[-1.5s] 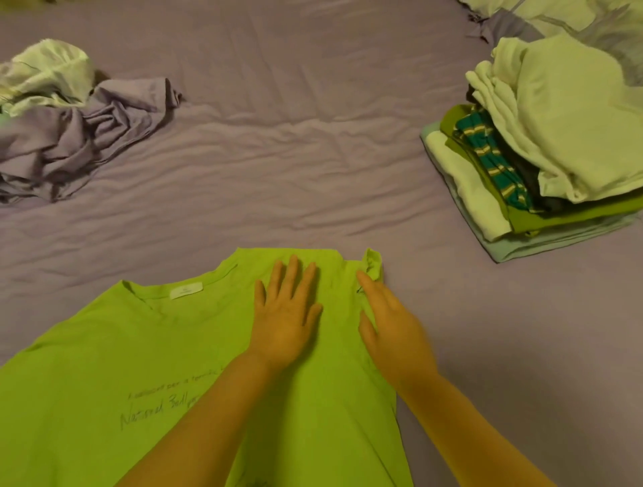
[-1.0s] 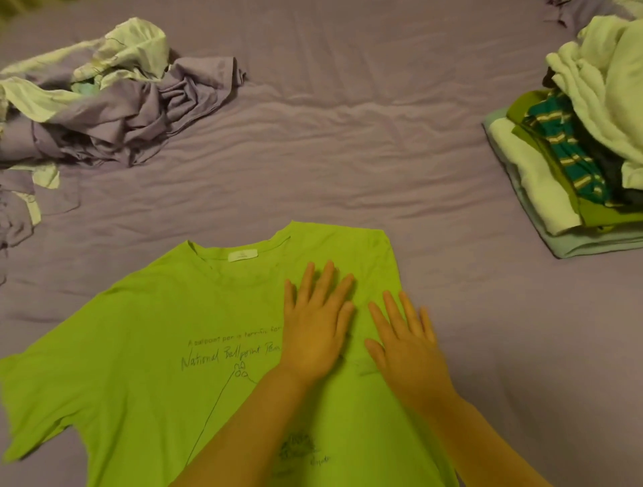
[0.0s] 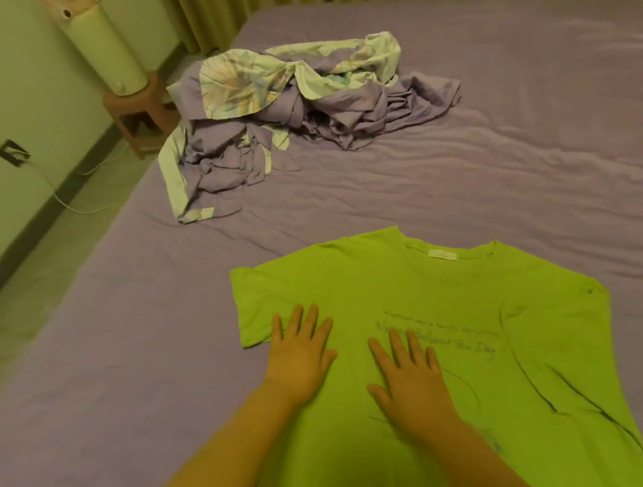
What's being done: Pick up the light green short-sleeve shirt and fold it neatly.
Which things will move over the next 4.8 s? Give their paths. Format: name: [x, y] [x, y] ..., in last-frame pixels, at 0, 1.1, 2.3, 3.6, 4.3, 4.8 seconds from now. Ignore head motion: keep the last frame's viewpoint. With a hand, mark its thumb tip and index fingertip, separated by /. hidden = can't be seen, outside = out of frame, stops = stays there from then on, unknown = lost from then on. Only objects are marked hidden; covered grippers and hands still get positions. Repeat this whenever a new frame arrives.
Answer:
light green short-sleeve shirt: [432, 402] [431, 391] [441, 446] [444, 443] [445, 376] [435, 342]
left hand: [335, 347]/[329, 312] [349, 275]/[338, 267] outside outside [397, 310]/[388, 318] [396, 233]/[387, 225]
right hand: [366, 378]/[371, 331] [382, 340]/[389, 311] outside outside [520, 332]/[515, 334] [502, 245]/[498, 238]

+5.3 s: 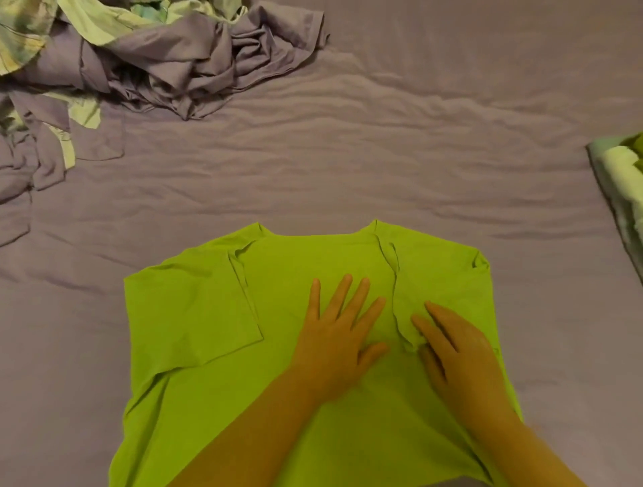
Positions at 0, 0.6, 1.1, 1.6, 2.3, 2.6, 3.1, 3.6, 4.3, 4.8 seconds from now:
light green short-sleeve shirt: [311, 356] [309, 354] [343, 346] [343, 346] [327, 352] [325, 369] [312, 363] [315, 362] [306, 359] [316, 343]
left hand: [382, 342]/[373, 302] [392, 316]/[375, 277] [305, 393]/[306, 344] [194, 314]/[189, 272] outside outside outside/[338, 480] [484, 485]/[473, 418] [498, 322]/[487, 281] [494, 249]/[464, 207]
right hand: [414, 338]/[416, 317] [425, 287]/[425, 264] [310, 337]/[323, 319] [237, 327]/[249, 289] outside/[220, 442] outside/[246, 478] [416, 477]/[420, 462] [517, 443]/[518, 419] [503, 381]/[509, 357] [504, 385]/[502, 367]

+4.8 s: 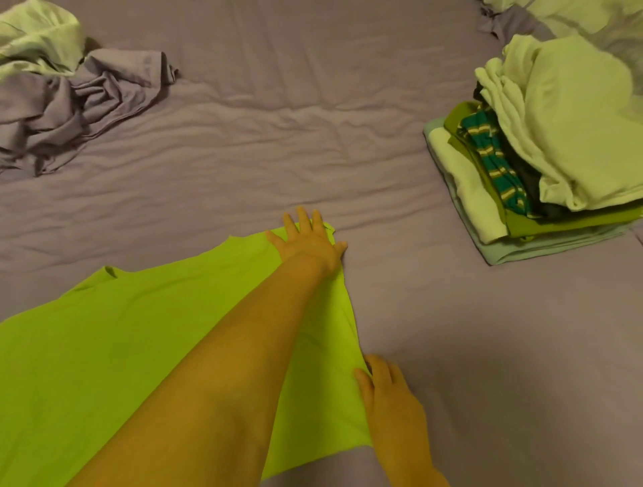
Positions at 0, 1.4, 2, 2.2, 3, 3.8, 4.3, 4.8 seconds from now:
light green short-sleeve shirt: [181, 367] [121, 397] [89, 410] [88, 402] outside outside outside outside
left hand: [343, 240]/[314, 207] outside outside outside outside outside outside outside
right hand: [356, 365]/[363, 347] outside outside outside outside outside outside outside

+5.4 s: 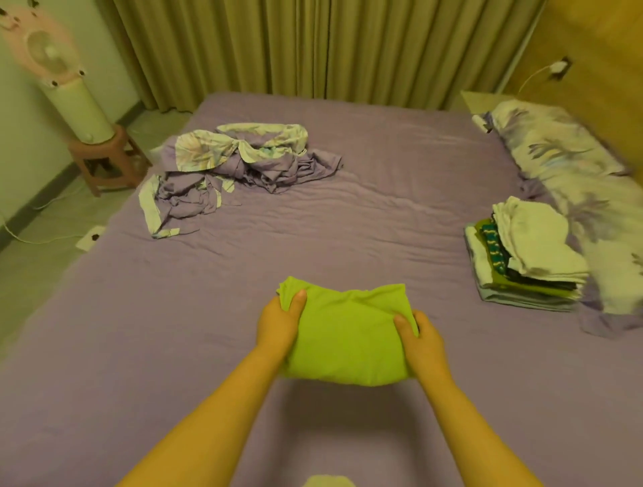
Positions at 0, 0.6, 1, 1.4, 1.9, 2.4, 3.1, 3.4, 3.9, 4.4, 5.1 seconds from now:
light green short-sleeve shirt: [348, 334] [561, 399] outside outside [613, 249] [568, 229] [545, 240] [537, 241] [534, 246] [528, 247] [556, 244]
stack of folded clothes: [527, 256] [527, 256] [527, 256] [527, 256] [527, 256] [527, 256] [527, 256] [527, 256] [528, 262] [521, 263] [547, 263]
left hand: [300, 292]/[299, 300] [497, 334]/[480, 322] outside [637, 259]/[632, 267] [568, 217]/[565, 220] [555, 224]/[549, 227] [547, 238]/[528, 219] [536, 242]/[517, 223] [521, 233]/[467, 240] [513, 237]/[465, 242] [539, 233]/[499, 241]
right hand: [396, 318]/[397, 320] outside outside outside outside [583, 196]/[574, 194] [544, 236]/[555, 219] [536, 238]/[538, 225] [548, 240]/[556, 249] [547, 242]/[544, 245] [574, 242]/[568, 241]

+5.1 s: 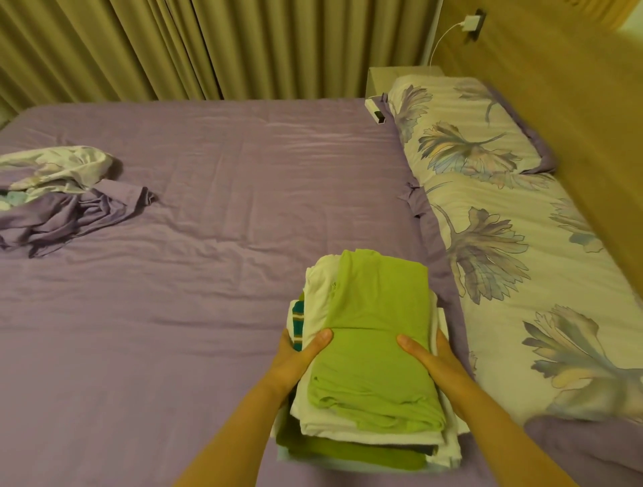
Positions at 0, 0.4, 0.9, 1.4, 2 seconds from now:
light green short-sleeve shirt: [377, 339] [449, 451] outside outside outside
stack of folded clothes: [367, 372] [414, 457] outside outside outside
left hand: [330, 333]/[308, 325] [370, 464]/[331, 392] outside outside outside
right hand: [400, 337]/[420, 314] [500, 468]/[500, 395] outside outside outside

